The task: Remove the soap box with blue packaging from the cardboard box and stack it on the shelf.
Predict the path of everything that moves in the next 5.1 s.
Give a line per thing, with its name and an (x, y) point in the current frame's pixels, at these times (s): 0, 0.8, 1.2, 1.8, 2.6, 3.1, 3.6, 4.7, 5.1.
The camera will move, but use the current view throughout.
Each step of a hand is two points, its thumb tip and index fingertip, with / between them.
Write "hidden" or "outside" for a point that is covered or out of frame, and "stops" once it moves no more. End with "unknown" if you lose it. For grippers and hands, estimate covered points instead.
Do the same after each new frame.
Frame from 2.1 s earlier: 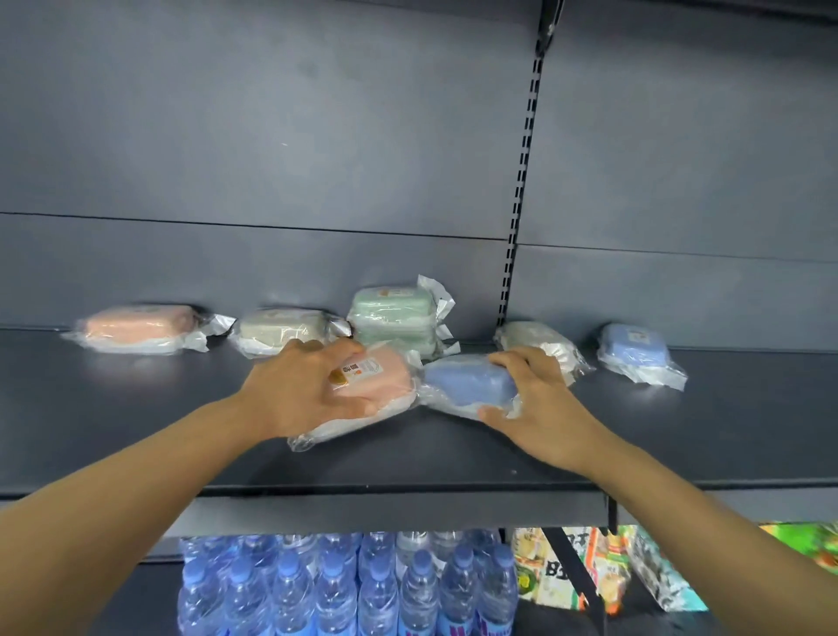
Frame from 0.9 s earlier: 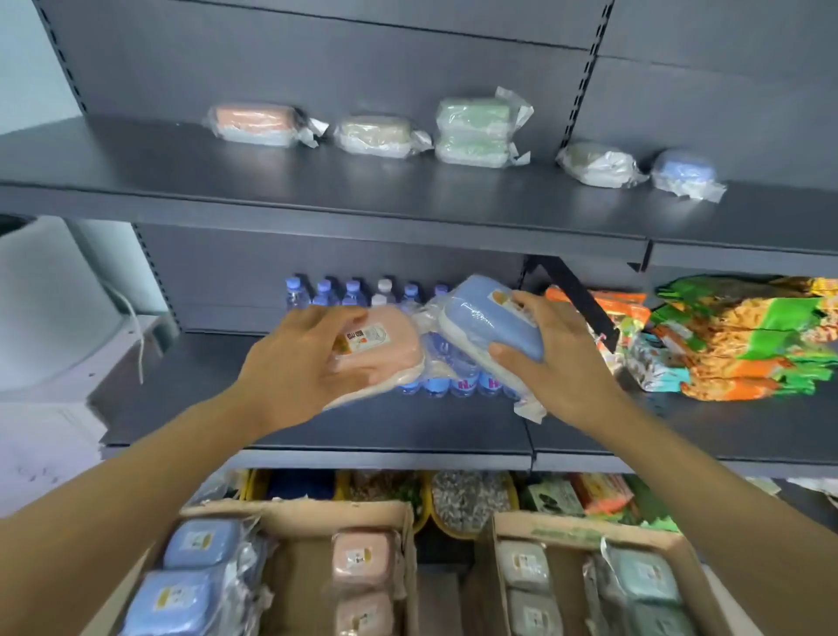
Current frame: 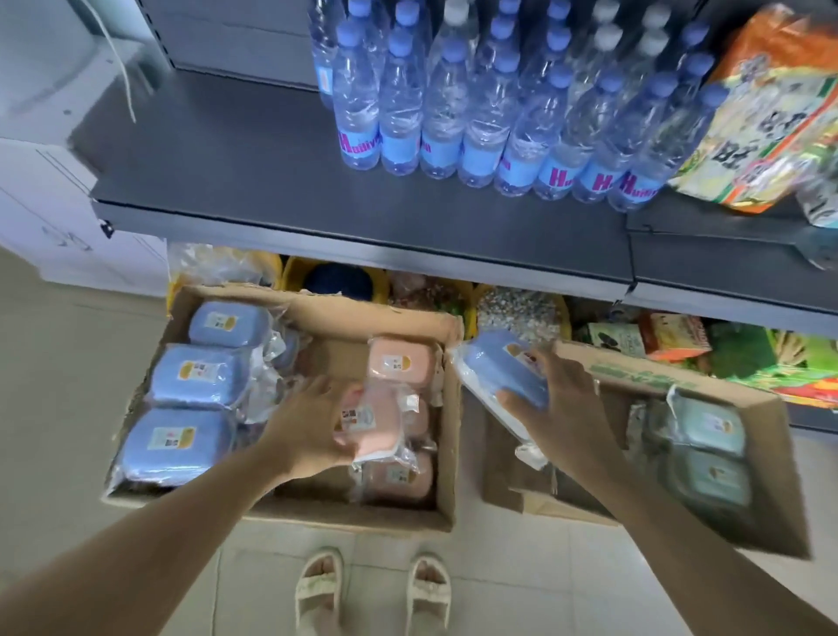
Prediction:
pink wrapped soap box: (368, 420) (409, 413) (390, 415) stops
blue wrapped soap box: (504, 371) (464, 372) (362, 340) (202, 312) (169, 320) (169, 320) hidden hidden hidden
left hand: (358, 444)/(362, 380) (401, 434)/(408, 397) (293, 381)/(283, 342) (196, 367)/(157, 331) (167, 339)/(143, 305) outside unknown
right hand: (499, 391)/(520, 351) (457, 389)/(485, 353) (365, 364)/(380, 314) (212, 330)/(208, 294) (199, 312)/(211, 262) outside unknown

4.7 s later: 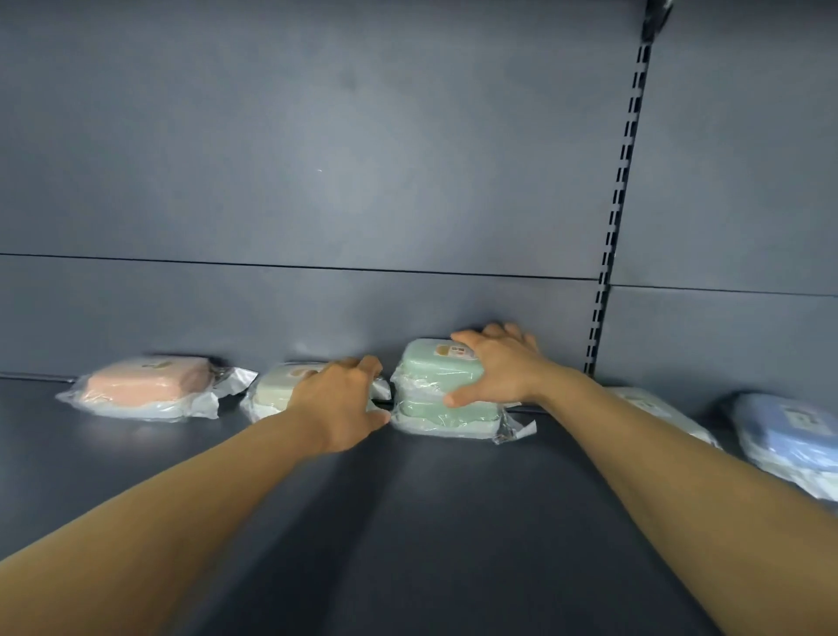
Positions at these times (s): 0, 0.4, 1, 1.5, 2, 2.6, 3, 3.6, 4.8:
green wrapped soap box: (443, 367) (535, 347) (612, 413) hidden hidden hidden outside outside outside
green wrapped soap box: (448, 417) (462, 404) (470, 451) hidden hidden hidden outside hidden hidden
left hand: (390, 405)/(381, 363) (468, 421)/(453, 365) (488, 477)/(442, 411) unknown
right hand: (444, 398)/(451, 329) (531, 384)/(541, 315) (602, 468)/(623, 366) unknown

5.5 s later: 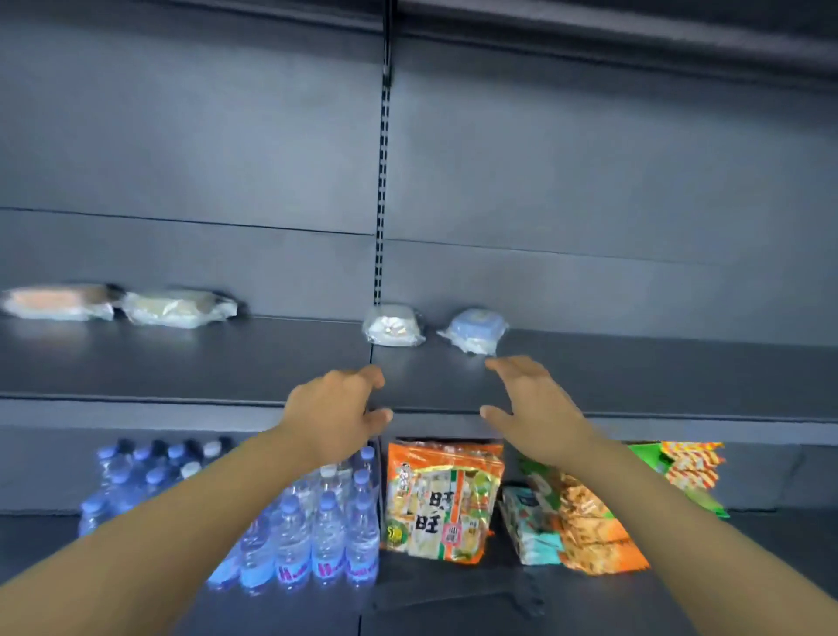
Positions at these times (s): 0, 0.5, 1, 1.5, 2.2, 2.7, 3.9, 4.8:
grey-beige wrapped soap box: (393, 327) (393, 327) (401, 324) (378, 324) (329, 333) (254, 538) outside outside
blue wrapped soap box: (477, 330) (477, 330) (472, 326) (448, 329) (418, 334) (408, 507) outside outside
left hand: (390, 402)/(382, 376) (398, 342)/(388, 309) (425, 318)/(398, 303) (380, 330)/(381, 302) (340, 343)/(337, 314) (277, 548)/(270, 474) outside outside
right hand: (481, 403)/(485, 354) (490, 347)/(499, 316) (447, 313)/(480, 303) (437, 333)/(452, 310) (406, 343)/(429, 315) (392, 536)/(423, 466) outside outside

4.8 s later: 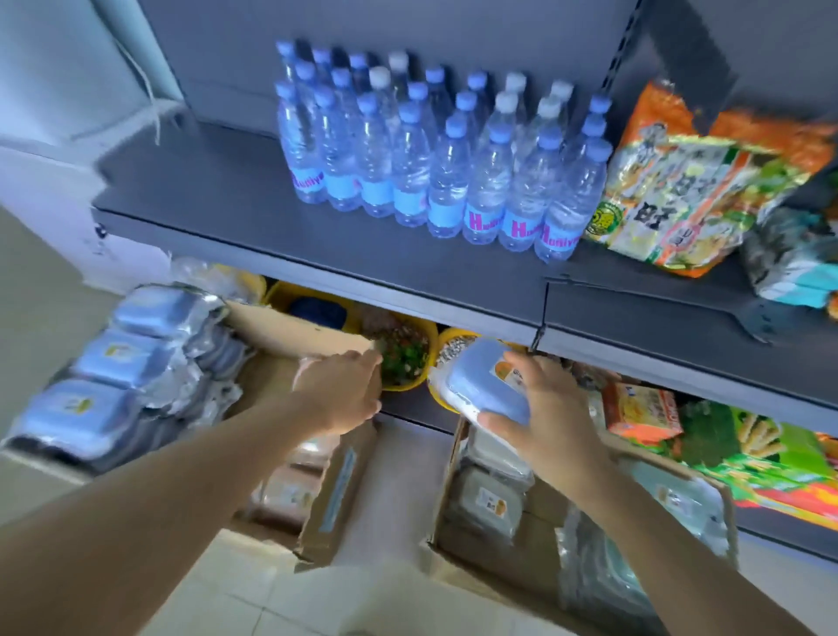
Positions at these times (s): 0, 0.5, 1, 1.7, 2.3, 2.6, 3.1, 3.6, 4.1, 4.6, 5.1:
blue wrapped soap box: (491, 383) (182, 332) (105, 297) (120, 299) (129, 299) stops
left hand: (382, 397)/(382, 352) (46, 371)/(43, 329) (35, 358)/(34, 334) (104, 354)/(93, 338) outside outside outside outside outside outside outside
right hand: (480, 411)/(500, 358) (174, 361)/(197, 301) (101, 321)/(113, 278) (123, 318)/(128, 284) (17, 179)/(39, 153) outside outside outside outside outside outside

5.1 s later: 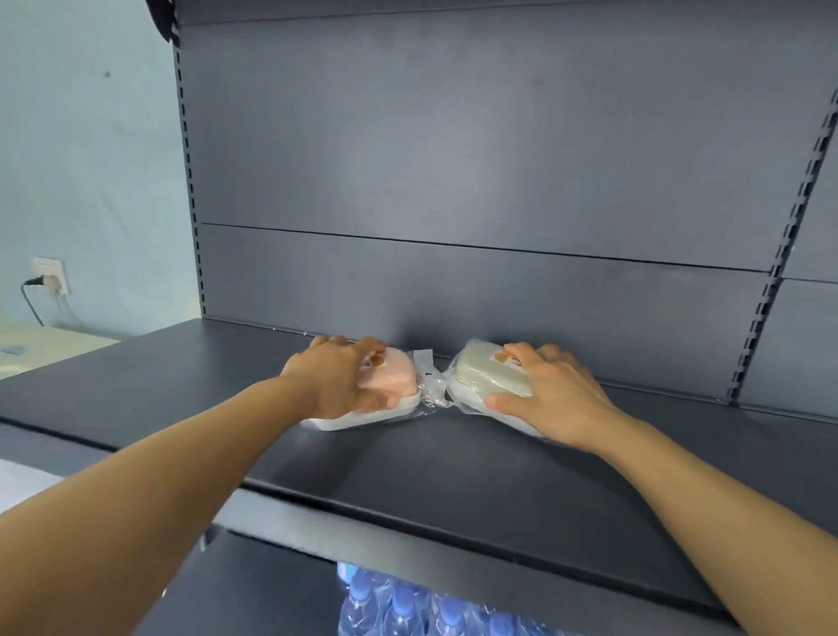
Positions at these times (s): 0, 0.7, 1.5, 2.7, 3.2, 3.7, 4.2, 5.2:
pink wrapped soap box: (371, 384) outside outside outside outside outside outside outside
grey-beige wrapped soap box: (498, 379) outside hidden outside stops
left hand: (401, 402)/(384, 351) outside unknown

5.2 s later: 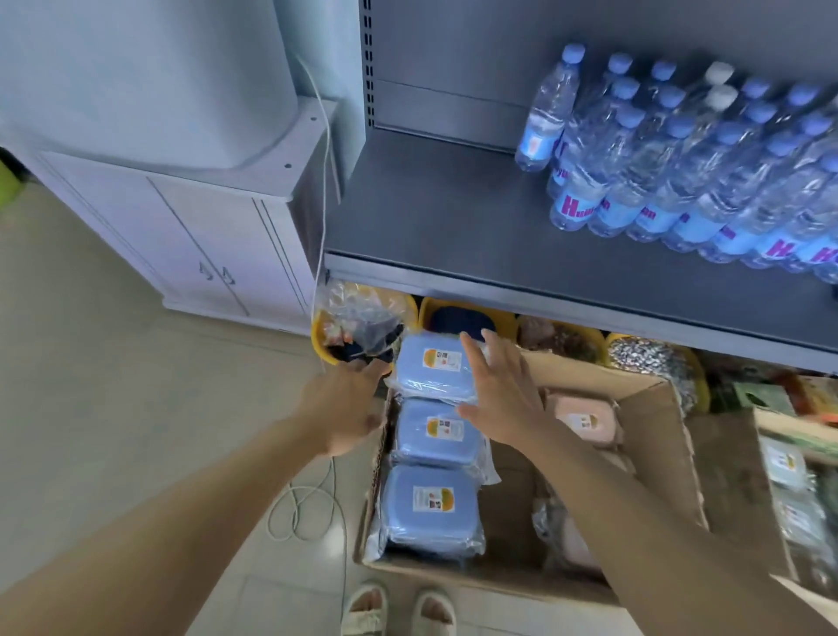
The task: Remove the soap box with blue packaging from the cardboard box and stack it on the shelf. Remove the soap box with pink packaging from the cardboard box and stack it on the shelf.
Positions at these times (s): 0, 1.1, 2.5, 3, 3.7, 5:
blue wrapped soap box: hidden (451, 369) hidden outside outside outside
blue wrapped soap box: (436, 366) (543, 359) hidden outside outside outside
left hand: (386, 405)/(388, 353) (440, 394)/(454, 336) unknown
right hand: (454, 397)/(465, 326) (543, 380)/(571, 337) unknown

